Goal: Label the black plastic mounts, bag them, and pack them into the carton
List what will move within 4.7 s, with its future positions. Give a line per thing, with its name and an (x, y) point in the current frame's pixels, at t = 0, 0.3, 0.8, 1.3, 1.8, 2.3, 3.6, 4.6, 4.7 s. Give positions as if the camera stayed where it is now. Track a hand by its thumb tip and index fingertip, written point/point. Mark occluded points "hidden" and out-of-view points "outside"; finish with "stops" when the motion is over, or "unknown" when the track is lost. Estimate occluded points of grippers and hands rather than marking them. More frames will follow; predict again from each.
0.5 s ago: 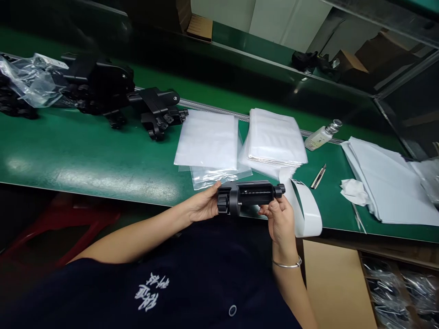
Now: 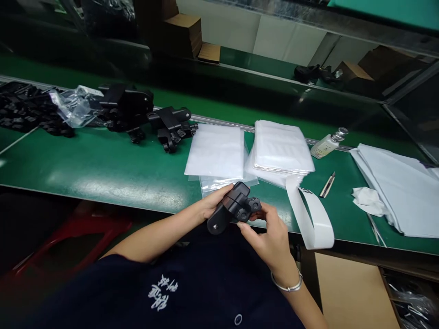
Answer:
black plastic mount: (235, 207) (231, 189) (230, 186) (230, 186) (230, 186) (230, 186) (248, 200) stops
white label backing strip: (311, 216) (311, 216) (296, 215) (287, 227) (273, 228) (305, 209) (310, 198) stops
small printed label: hidden hidden (297, 191) (301, 206) (301, 185) (349, 162) (251, 200) stops
small printed label: hidden hidden (297, 183) (290, 196) (285, 207) (314, 184) hidden hidden hidden
left hand: (236, 183)/(247, 192) (234, 175)/(232, 169) (277, 198)/(279, 183) (300, 209)/(299, 207) (273, 217)/(285, 208) (282, 216)/(293, 194) (242, 200)/(251, 189) (242, 209)/(245, 205) (241, 209)/(245, 205)
right hand: (241, 222)/(249, 205) (332, 202)/(330, 196) (303, 206)/(305, 193) (308, 214)/(306, 212) (293, 200)/(299, 186) (321, 184)/(340, 167) (257, 194)/(257, 200) (260, 202)/(257, 193) (262, 206)/(258, 189)

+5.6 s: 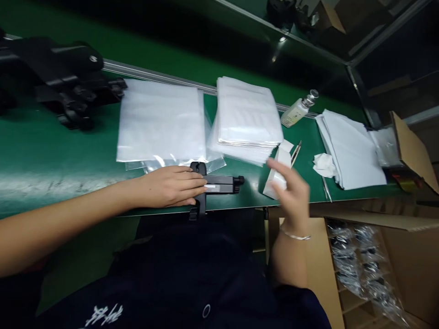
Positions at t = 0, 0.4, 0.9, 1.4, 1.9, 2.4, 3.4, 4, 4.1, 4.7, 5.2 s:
black plastic mount: (211, 185) (214, 184) (218, 184) (214, 185) (214, 184) (216, 179) (220, 177) (214, 182) stops
slim utility knife: (296, 153) (302, 152) (265, 208) (261, 211) (259, 208) (259, 202) (302, 160) stops
left hand: (198, 202)/(209, 194) (201, 194)/(211, 188) (205, 189)/(214, 185) (203, 197)/(210, 193) (208, 199)/(213, 191) (213, 198)/(220, 186) (216, 176)/(218, 182) (210, 189)/(213, 172) stops
right hand: (274, 175)/(270, 161) (298, 152)/(303, 149) (256, 209)/(256, 208) (246, 204)/(245, 211) (243, 202)/(243, 207) (245, 196)/(245, 201) (313, 166)/(313, 155) (219, 180)/(222, 186) (219, 182)/(221, 190) (222, 178)/(223, 186) (221, 177)/(223, 186)

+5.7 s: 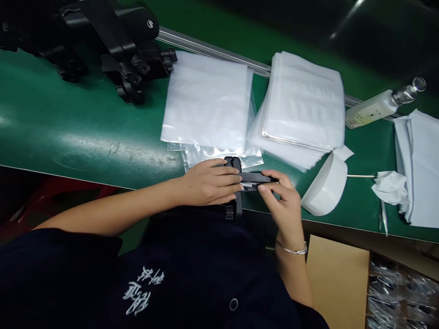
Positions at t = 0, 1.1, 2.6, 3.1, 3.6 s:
black plastic mount: (246, 182) (238, 185) hidden (236, 171) (251, 210)
small printed label: (249, 186) (239, 189) hidden (236, 175) hidden
clear plastic bag: (208, 154) (212, 159) (224, 162) (206, 167) (260, 221)
left hand: (235, 196)/(242, 189) (203, 156)/(208, 145) (223, 170)/(225, 169) (249, 215)/(266, 211) (254, 235)/(287, 220)
right hand: (263, 185)/(261, 186) (258, 198)/(245, 190) unknown

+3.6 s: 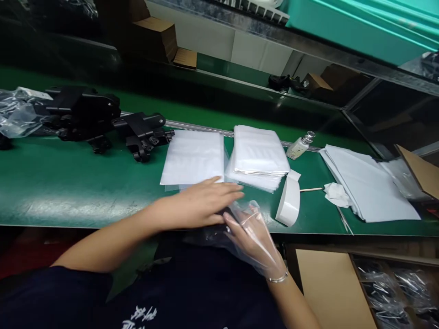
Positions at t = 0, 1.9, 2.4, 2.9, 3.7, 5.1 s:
black plastic mount: hidden outside (1, 152) (146, 177) (245, 214) (215, 220)
left hand: (233, 228)/(251, 212) (222, 205)/(230, 195) (14, 156)/(1, 157) (173, 189)/(185, 176) (235, 212)/(230, 193) (206, 239)/(206, 205)

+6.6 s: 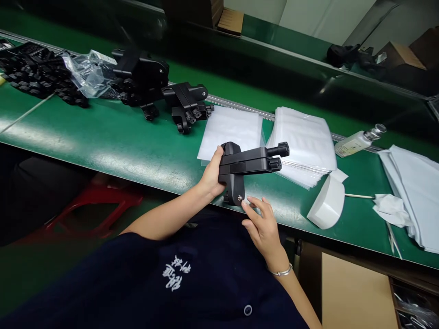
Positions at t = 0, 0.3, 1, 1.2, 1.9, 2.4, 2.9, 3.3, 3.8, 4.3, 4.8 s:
black plastic mount: (247, 165) (268, 191) (284, 204) (276, 205) (247, 201) (242, 178) (240, 173) stops
white label backing strip: (328, 201) (328, 201) (328, 201) (328, 201) (328, 201) (324, 203) (316, 208) (310, 215) (314, 198) (325, 196) (325, 196)
small printed label: hidden hidden hidden hidden hidden hidden (330, 188) (330, 204) (378, 220) (301, 195) (267, 199)
left hand: (220, 143)/(233, 153) (254, 180)/(256, 160) (256, 216)/(274, 181) (254, 211)/(263, 177) (253, 178)/(260, 191) (246, 166)/(239, 153) (315, 198)/(312, 196) (324, 208)/(317, 213) (316, 183)/(319, 176) (290, 200)/(299, 209) (257, 194)/(261, 203)
right hand: (248, 223)/(244, 205) (286, 201)/(283, 187) (295, 216)/(292, 196) (305, 222)/(295, 199) (253, 219)/(268, 205) (352, 190)/(350, 188) (331, 208)/(335, 199) (333, 209)/(329, 206) (394, 228)/(379, 221) (311, 207)/(312, 199) (274, 196)/(272, 202)

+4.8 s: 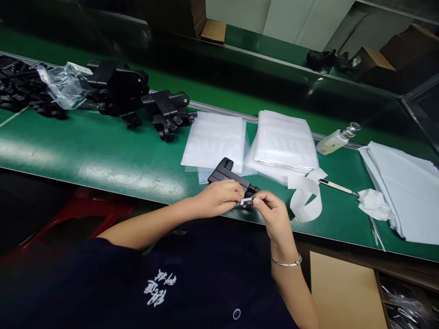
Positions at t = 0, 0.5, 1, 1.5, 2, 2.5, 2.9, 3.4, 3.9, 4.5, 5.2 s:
black plastic mount: (226, 175) (233, 195) (234, 198) (234, 198) (233, 197) (237, 200) (233, 198) (245, 186) (266, 190) (280, 194) (283, 197)
small printed label: (247, 201) (240, 195) (235, 199) (234, 200) (233, 199) (238, 201) (233, 200) (248, 194) (272, 199) (289, 202) hidden
clear plastic bag: (205, 175) (205, 175) (205, 175) (205, 175) (205, 175) (205, 175) (205, 175) (205, 175) (205, 175) (220, 179) (221, 167)
left hand: (237, 196)/(241, 206) (219, 192)/(232, 176) (220, 198)/(234, 183) unknown
right hand: (254, 198)/(253, 204) (248, 193)/(247, 200) (242, 197)/(242, 204) (241, 197)/(242, 205) (242, 197)/(243, 205) (245, 206)/(244, 187) (246, 206)/(245, 188) (260, 212)/(263, 198) (281, 221)/(299, 207) (299, 226)/(318, 210) (312, 214)/(301, 201)

